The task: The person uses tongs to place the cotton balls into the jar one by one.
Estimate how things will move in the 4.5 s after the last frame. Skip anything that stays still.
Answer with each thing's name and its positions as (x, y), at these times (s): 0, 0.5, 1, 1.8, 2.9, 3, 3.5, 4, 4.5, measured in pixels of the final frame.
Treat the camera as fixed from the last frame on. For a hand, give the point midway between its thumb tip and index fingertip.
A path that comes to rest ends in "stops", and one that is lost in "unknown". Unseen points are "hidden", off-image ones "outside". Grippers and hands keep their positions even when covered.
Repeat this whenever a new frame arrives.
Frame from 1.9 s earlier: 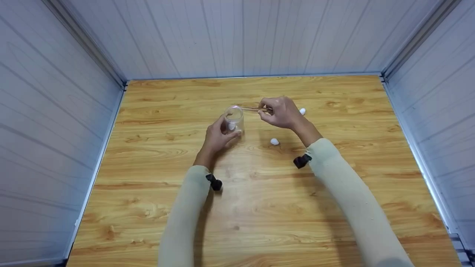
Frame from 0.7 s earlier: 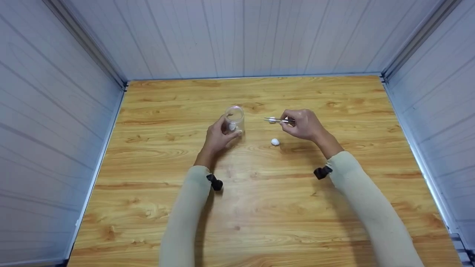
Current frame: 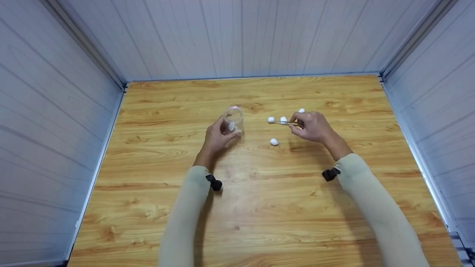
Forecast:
wooden tongs: (290, 124) (292, 131) (289, 136) (288, 138) (287, 138) (287, 138) (287, 134) (287, 127) (287, 120)
white cotton ball: (274, 142) (274, 142) (274, 142) (274, 142) (274, 142) (274, 142) (273, 137) (273, 132) (273, 124)
right hand: (289, 124) (289, 131) (288, 136) (286, 139) (286, 140) (286, 140) (286, 135) (286, 128) (287, 121)

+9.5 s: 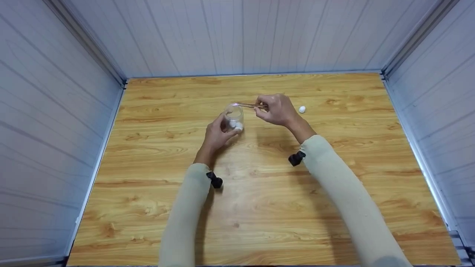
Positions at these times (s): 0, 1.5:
wooden tongs: (253, 106) (281, 108)
right hand: (255, 107) (281, 109)

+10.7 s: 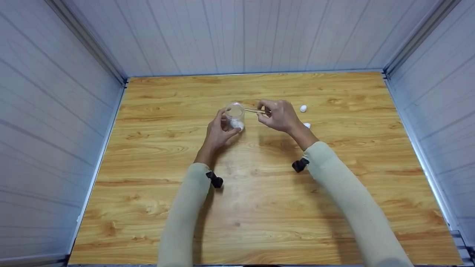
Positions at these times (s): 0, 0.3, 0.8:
wooden tongs: (257, 111) (264, 108) (276, 108)
right hand: (257, 111) (263, 108) (276, 108)

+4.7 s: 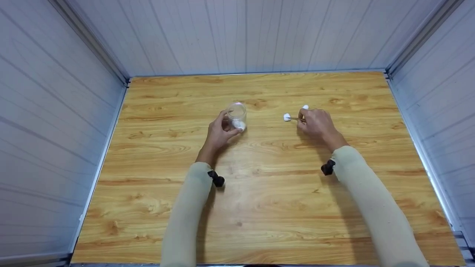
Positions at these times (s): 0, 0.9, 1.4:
wooden tongs: (298, 119) (299, 110) (298, 108)
white cotton ball: (286, 117) (287, 108) (285, 106)
right hand: (298, 118) (300, 109) (298, 107)

